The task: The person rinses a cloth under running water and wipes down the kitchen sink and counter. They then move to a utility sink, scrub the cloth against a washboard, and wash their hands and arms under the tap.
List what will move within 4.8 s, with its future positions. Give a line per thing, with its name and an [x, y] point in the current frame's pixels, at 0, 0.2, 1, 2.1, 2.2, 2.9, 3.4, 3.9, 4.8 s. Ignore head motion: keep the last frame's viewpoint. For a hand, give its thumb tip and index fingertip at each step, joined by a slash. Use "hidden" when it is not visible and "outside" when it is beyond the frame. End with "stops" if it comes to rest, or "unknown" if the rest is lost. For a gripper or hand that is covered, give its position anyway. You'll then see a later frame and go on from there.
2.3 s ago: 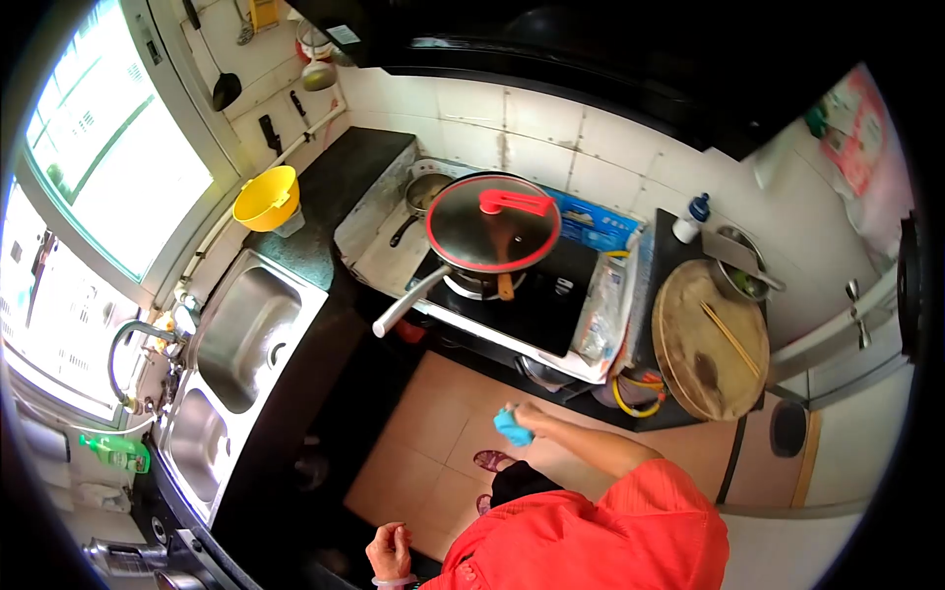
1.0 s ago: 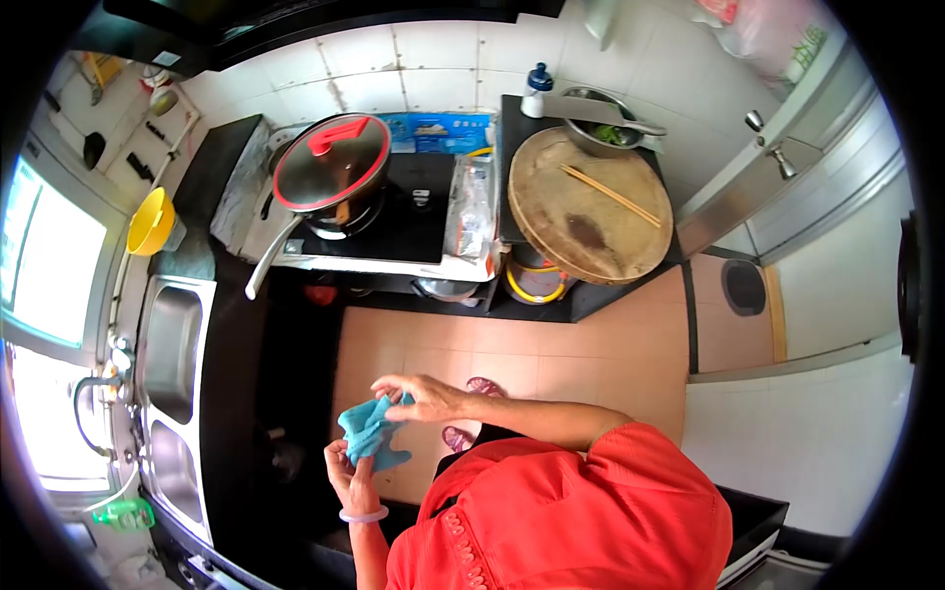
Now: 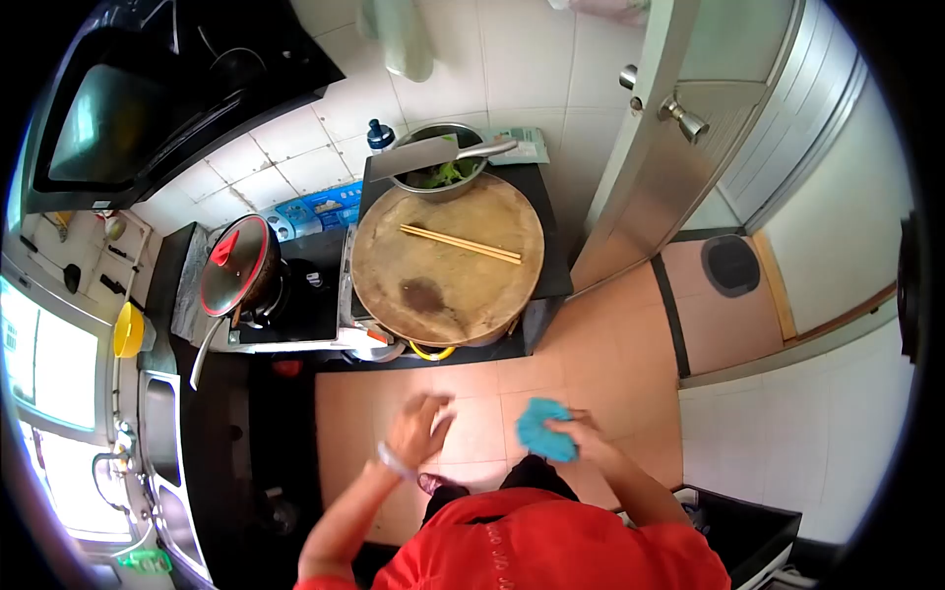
teal cloth: [545, 429] [650, 404] [725, 318] [806, 229] [811, 236] [814, 178] [757, 73] [703, 27] outside
wooden chopsticks: [461, 245] [461, 245] [435, 243] hidden hidden hidden hidden hidden hidden
left hand: [451, 415]/[447, 400] [491, 281]/[493, 274] [455, 246]/[457, 238] [770, 195]/[769, 195] [785, 188]/[784, 188] [803, 124]/[803, 123] [736, 13]/[737, 11] outside outside
right hand: [546, 424]/[539, 416] [658, 398]/[652, 390] [734, 307]/[725, 308] [815, 231]/[808, 231] [819, 237]/[813, 238] [818, 175]/[813, 176] [758, 69]/[751, 69] [702, 26]/[693, 21] outside

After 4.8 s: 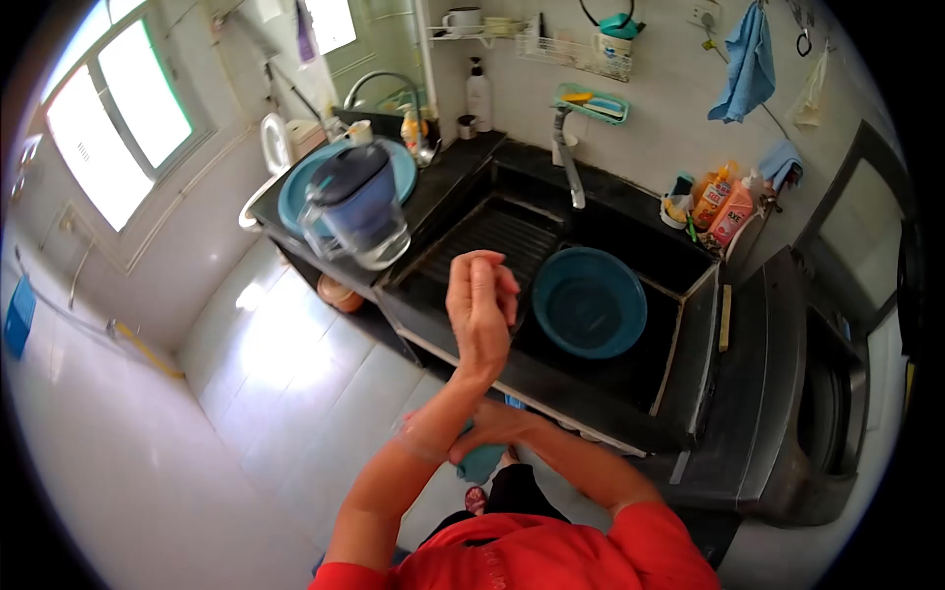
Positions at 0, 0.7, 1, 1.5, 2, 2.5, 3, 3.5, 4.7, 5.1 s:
teal cloth: [480, 460] [505, 228] [491, 211] [487, 230] [513, 218] [507, 239] [505, 241] [509, 264] [512, 238] [508, 242]
round blue plastic basin: [589, 302] [589, 302] [589, 302] [589, 302] [590, 296] [600, 320] [605, 310] stops
long chrome swivel faucet spout: [569, 162] [569, 162] [569, 162] [567, 162] [534, 159] stops
left hand: [484, 256]/[504, 256] [484, 211]/[480, 225] [490, 211]/[477, 210] [488, 226]/[478, 222] [511, 207]/[506, 211] [502, 227]/[497, 220] [512, 218]/[496, 213] [492, 271]/[488, 258] [495, 271]/[484, 249] [491, 276]/[480, 251]
right hand: [449, 464]/[422, 425] [502, 197]/[494, 221] [525, 121]/[528, 110] [576, 162]/[582, 176] [532, 306]/[544, 305] [587, 359]/[587, 358] [512, 221]/[510, 229] [504, 237]/[513, 237] [663, 217]/[660, 220] [757, 191]/[753, 195]

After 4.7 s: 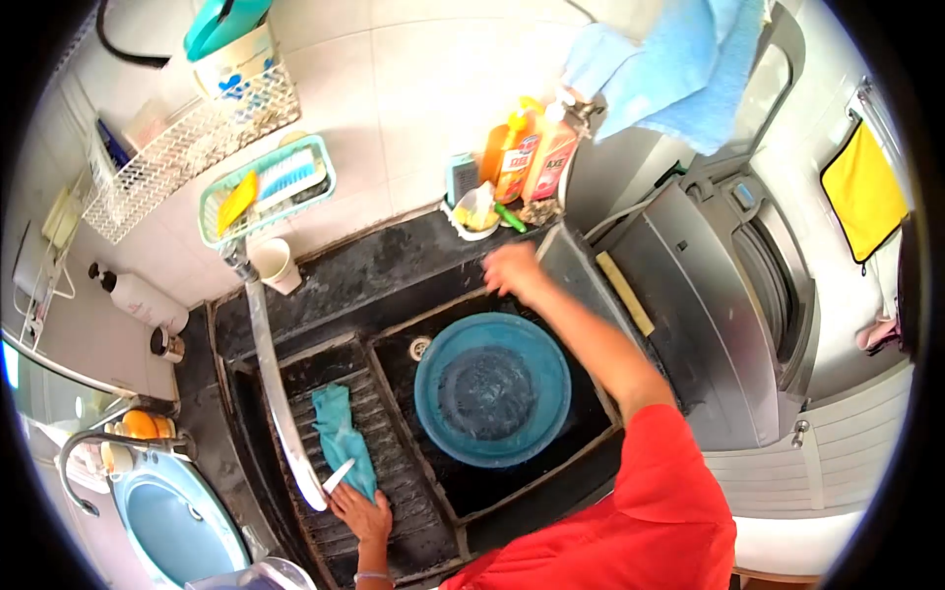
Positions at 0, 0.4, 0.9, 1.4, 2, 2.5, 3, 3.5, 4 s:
teal cloth: [343, 438] [341, 438] [341, 433] [343, 442] [374, 494] [359, 499] [382, 500] [352, 469] [338, 450]
left hand: [377, 494]/[340, 484] [374, 494]/[337, 483] [372, 491]/[347, 481] [372, 501]/[366, 491] [409, 527]/[389, 524] [383, 503]/[340, 494] [381, 493]/[344, 483] [374, 488]/[341, 477] [377, 496]/[357, 476]
right hand: [489, 267]/[487, 272] [573, 114]/[571, 122] [556, 92]/[559, 98] [554, 104]/[548, 119] [337, 461]/[331, 436] [335, 485]/[344, 473] [349, 487]/[360, 478] [324, 455]/[334, 443] [322, 421]/[314, 412]

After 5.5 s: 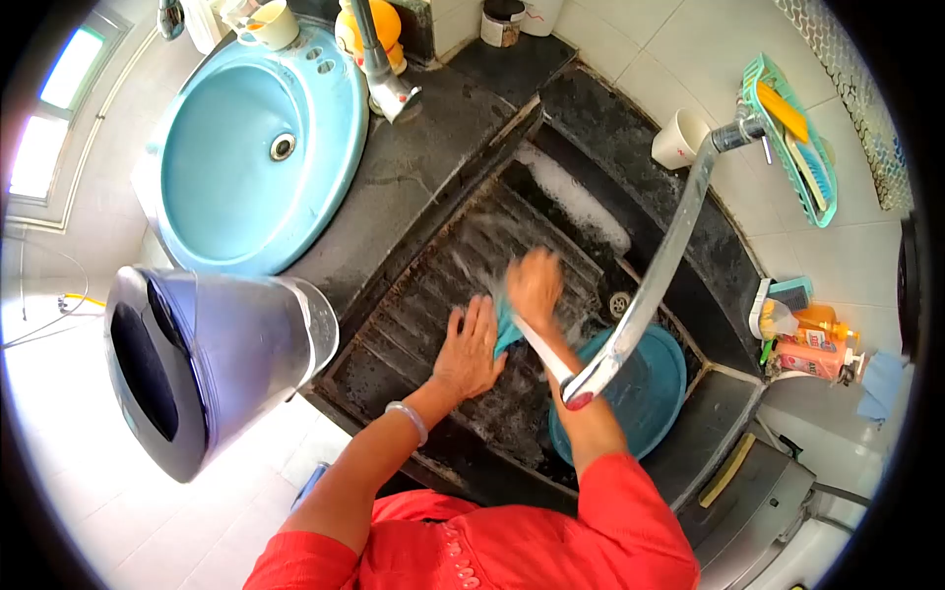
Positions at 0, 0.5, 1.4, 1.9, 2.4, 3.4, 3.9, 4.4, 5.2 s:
teal cloth: [506, 324] [512, 309] [499, 290] [500, 333] [491, 344] [510, 362] [567, 397] [547, 389] [657, 381]
left hand: [504, 355]/[490, 310] [501, 349]/[489, 306] [481, 375]/[497, 363] [491, 354]/[490, 320] [482, 409]/[478, 397] [500, 367]/[481, 356] [552, 383]/[551, 379] [428, 356]/[448, 354] [589, 391]/[591, 321]
right hand: [507, 279]/[515, 283] [519, 268]/[533, 272] [565, 246]/[567, 237] [514, 287]/[521, 295] [552, 279]/[572, 294] [553, 372]/[552, 378] [603, 392]/[598, 395] [669, 363]/[665, 377] [730, 394]/[723, 416]

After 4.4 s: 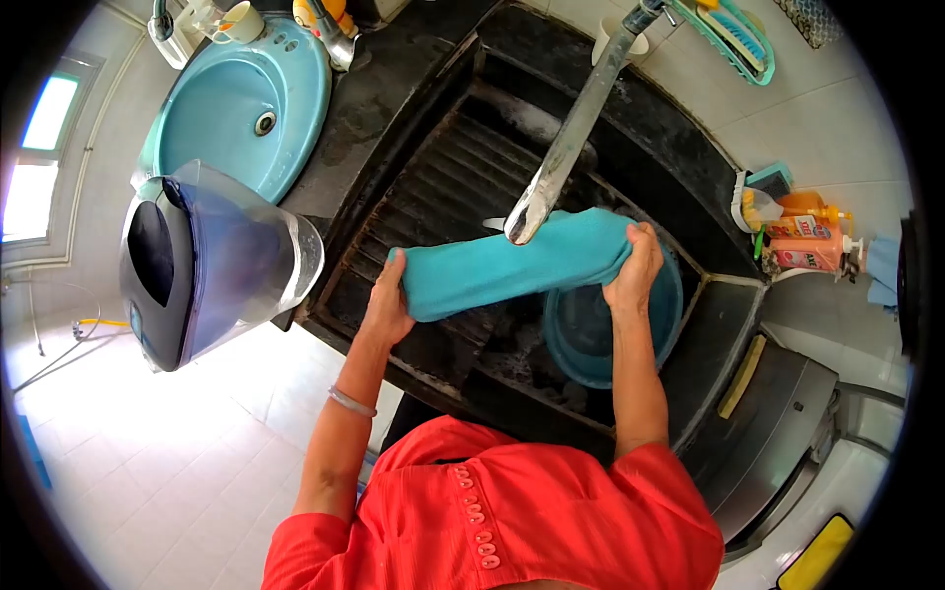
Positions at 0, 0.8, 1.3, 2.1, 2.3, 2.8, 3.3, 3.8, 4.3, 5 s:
teal cloth: [514, 265] [612, 229] [471, 243] [474, 253] [478, 227] [476, 245] [466, 234] [486, 253] [473, 282] [479, 281]
left hand: [400, 252]/[421, 253] [562, 271]/[547, 201] [450, 297]/[436, 260] [485, 258]/[459, 217] [486, 260]/[463, 215] [476, 257]/[462, 212] [470, 258]/[459, 210] [457, 298]/[445, 253] [460, 331]/[425, 287] [459, 332]/[430, 286]
right hand: [633, 228]/[632, 242] [672, 201]/[676, 229] [548, 194]/[559, 193] [480, 240]/[485, 223] [481, 184]/[492, 174] [475, 236]/[483, 215] [460, 238]/[475, 218] [606, 271]/[605, 264] [866, 245]/[855, 242] [856, 234]/[848, 227]

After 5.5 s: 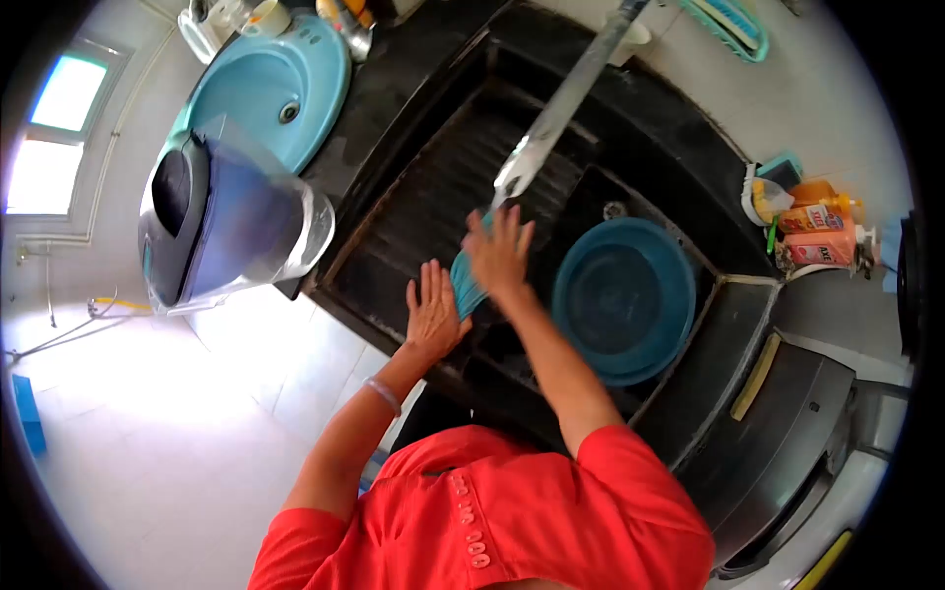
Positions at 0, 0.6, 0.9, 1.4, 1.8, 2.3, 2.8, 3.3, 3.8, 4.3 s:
teal cloth: [468, 277] [472, 264] [486, 218] [477, 225] [486, 231] [489, 204] [492, 213] [493, 198] [482, 237] hidden
left hand: [466, 315]/[442, 270] [476, 283]/[451, 236] [490, 242]/[464, 196] [494, 234]/[470, 190] [492, 233]/[471, 187] [494, 235]/[474, 192] [490, 236]/[478, 197] [501, 257]/[495, 221] [491, 242]/[481, 201] [482, 237]/[474, 201]
right hand: [463, 248]/[472, 224] [469, 251]/[483, 258] [488, 189]/[498, 194] [475, 214]/[487, 211] [481, 181]/[492, 188] [487, 164]/[501, 173] [489, 203]/[501, 195] [496, 171]/[504, 158] [484, 200]/[494, 185] [479, 195]/[484, 185]

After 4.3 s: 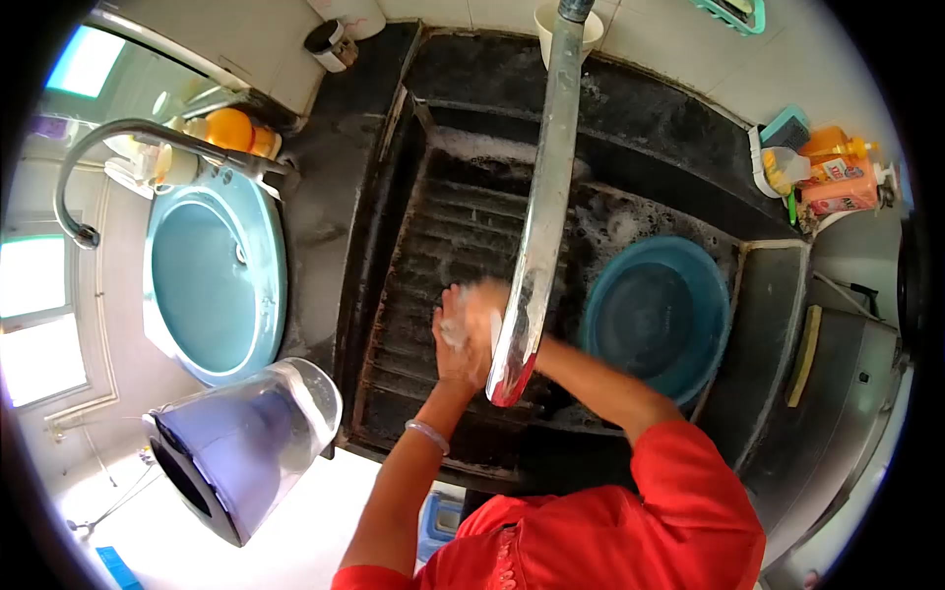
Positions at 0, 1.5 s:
left hand: [491, 334]/[468, 300] [493, 362]/[493, 336]
right hand: [471, 292]/[472, 275] [473, 250]/[473, 230]

